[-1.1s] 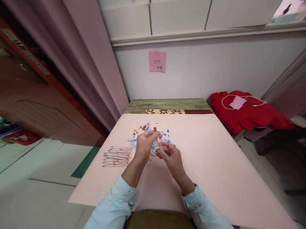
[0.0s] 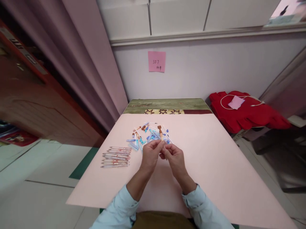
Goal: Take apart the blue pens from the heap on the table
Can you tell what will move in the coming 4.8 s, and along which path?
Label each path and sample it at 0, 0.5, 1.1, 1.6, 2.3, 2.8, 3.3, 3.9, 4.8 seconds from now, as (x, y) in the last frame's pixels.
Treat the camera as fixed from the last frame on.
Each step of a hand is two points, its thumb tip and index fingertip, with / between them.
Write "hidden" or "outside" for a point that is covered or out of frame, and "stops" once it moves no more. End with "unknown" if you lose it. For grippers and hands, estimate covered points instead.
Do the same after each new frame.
peach pen with brown topper: (162, 140) (153, 144) (165, 144) (165, 143) (121, 133) (121, 135) (123, 134) (120, 133) (120, 133)
left hand: (166, 142)/(166, 145) (161, 146)/(159, 148) (164, 150)/(164, 152) (165, 150)/(166, 151) (132, 134)/(129, 134) (125, 137)/(124, 137) (126, 136)/(125, 136) (133, 138)/(133, 140) (144, 152)/(146, 152)
right hand: (163, 147)/(163, 149) (168, 144)/(167, 142) (176, 138)/(174, 136) (176, 138)/(176, 137) (176, 139)/(176, 140) (177, 142)/(176, 143) (177, 141)/(177, 142) (182, 140)/(181, 141) (181, 141)/(180, 142)

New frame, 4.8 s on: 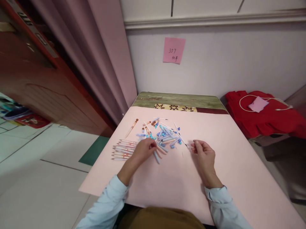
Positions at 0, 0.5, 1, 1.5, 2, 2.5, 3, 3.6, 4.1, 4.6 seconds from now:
peach pen barrel: (163, 149) (164, 150) (175, 130) (194, 127) (193, 127) (186, 129) (176, 142) (175, 141) (180, 134) (184, 130)
white pen refill: hidden hidden hidden (147, 130) (147, 129) (149, 126) (164, 120) (168, 125) (181, 127) (187, 122)
peach patterned pen cap: hidden hidden hidden hidden hidden hidden (150, 115) (150, 115) (144, 112) (155, 121)
left hand: (155, 148)/(156, 148) (162, 148)/(164, 149) (173, 131)/(171, 125) (144, 120)/(144, 120) (144, 120)/(143, 123) (149, 118)/(147, 122) (164, 114)/(163, 118) (171, 120)/(168, 124) (144, 113)/(144, 110) (154, 123)/(153, 124)
right hand: (196, 141)/(194, 142) (193, 143)/(190, 143) (180, 133)/(178, 131) (197, 129)/(194, 130) (197, 129)/(194, 131) (186, 130)/(184, 129) (176, 141)/(172, 142) (175, 141)/(172, 142) (181, 135)/(177, 134) (184, 132)/(181, 131)

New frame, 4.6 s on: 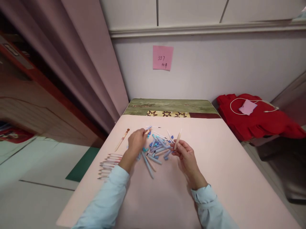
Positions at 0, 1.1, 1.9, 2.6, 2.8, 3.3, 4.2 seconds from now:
peach pen barrel: (177, 141) (163, 151) (162, 152) (137, 140) (142, 143) (139, 157) (149, 164)
white pen refill: (180, 132) (162, 139) (147, 137) (134, 135) (140, 137) (138, 151) (149, 157)
peach patterned pen cap: (147, 132) (148, 140) stops
left hand: (146, 133)/(145, 134) (164, 146)/(168, 146) (172, 151)/(172, 157) (136, 135)/(137, 135) (140, 137)/(141, 137) (139, 154)/(142, 155) (148, 157)/(153, 161)
right hand: (177, 144)/(175, 142) (178, 144)/(174, 147) (171, 149)/(172, 150) (186, 142)/(183, 141) (173, 149)/(171, 147) (165, 154)/(163, 152) (159, 157)/(157, 158)

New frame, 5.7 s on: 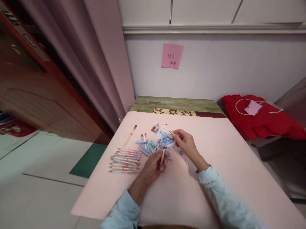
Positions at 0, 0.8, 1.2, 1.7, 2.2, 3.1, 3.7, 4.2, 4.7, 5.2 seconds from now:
peach pen barrel: (162, 158) (166, 153) (167, 151) (166, 152) (165, 147) (168, 143) (161, 140) (165, 140) (169, 143) (163, 140)
white pen refill: (164, 152) (167, 146) (167, 145) (167, 146) (166, 142) (168, 138) (161, 136) (165, 136) (169, 139) (162, 136)
peach patterned pen cap: (172, 134) (181, 143) (177, 151) (173, 152) (174, 147) (174, 143) (167, 138) (171, 142) (176, 147) (169, 141)
left hand: (162, 150)/(168, 156) (168, 147)/(169, 148) (172, 146)/(174, 146) (175, 152)/(174, 148) (177, 147)/(173, 145) (175, 140)/(174, 142) (167, 136)/(167, 141) (172, 141)/(171, 144) (177, 144)/(175, 147) (168, 138)/(168, 142)
right hand: (172, 134)/(171, 134) (182, 141)/(180, 142) (178, 146)/(174, 149) (175, 155)/(171, 154) (176, 154)/(174, 148) (177, 145)/(178, 146) (166, 126)/(165, 126) (162, 126)/(161, 127) (172, 128)/(170, 129) (166, 128)/(166, 126)

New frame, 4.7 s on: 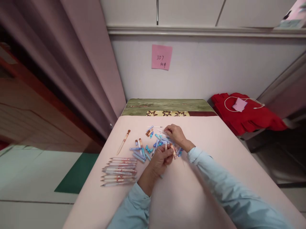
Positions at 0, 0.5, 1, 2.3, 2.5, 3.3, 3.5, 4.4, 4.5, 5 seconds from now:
peach pen barrel: (166, 148) (159, 145) (157, 145) (159, 146) (158, 146) hidden hidden hidden hidden (154, 143)
white pen refill: (166, 144) (158, 141) hidden (157, 142) (157, 143) hidden hidden hidden hidden (153, 140)
peach patterned pen cap: (173, 151) (166, 146) (163, 143) (167, 145) (167, 144) (153, 138) (153, 138) (158, 139) (158, 139) (162, 141)
left hand: (174, 149)/(173, 151) (164, 143)/(165, 147) (160, 140)/(162, 144) (165, 142)/(166, 139) (165, 142)/(165, 139) (152, 136)/(154, 133) (152, 136)/(154, 133) (157, 138)/(158, 135) (157, 138)/(159, 135) (161, 140)/(162, 137)
right hand: (168, 131)/(166, 132) (161, 131)/(161, 129) (172, 136)/(172, 139) (175, 149)/(173, 150) (174, 150)/(173, 151) (203, 145)/(201, 145) (197, 145)/(196, 149) (177, 153)/(175, 153) (177, 152)/(175, 152) (175, 154)/(175, 155)

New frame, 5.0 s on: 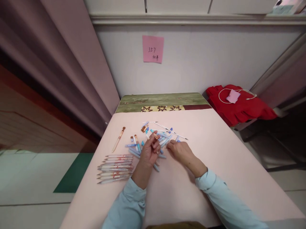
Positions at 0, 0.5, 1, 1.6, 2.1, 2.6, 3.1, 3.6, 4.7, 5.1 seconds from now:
peach pen barrel: (149, 139) (151, 141) (153, 140) hidden hidden hidden (154, 141) (156, 141) (158, 143) (159, 143)
white pen refill: (147, 135) (150, 138) (151, 137) hidden hidden hidden (153, 138) (155, 138) (157, 139) (157, 139)
peach patterned pen cap: (156, 137) (160, 138) (161, 138) (159, 138) (161, 139) (162, 138) (164, 140) (165, 140) (174, 141) (176, 140)
left hand: (155, 135)/(156, 133) (158, 136)/(158, 138) (160, 137)/(160, 139) (158, 137)/(158, 138) (159, 137)/(160, 139) (159, 137)/(160, 139) (161, 137)/(161, 141) (165, 139)/(164, 142) (167, 140)/(167, 142) (168, 139)/(167, 143)
right hand: (170, 148)/(170, 150) (169, 140)/(167, 141) (168, 139)/(166, 140) (178, 138)/(179, 133) (177, 140)/(179, 140) (173, 143)/(172, 141) (168, 140)/(169, 142) (166, 141)/(170, 141) (174, 142)/(173, 139) (176, 141)/(177, 140)

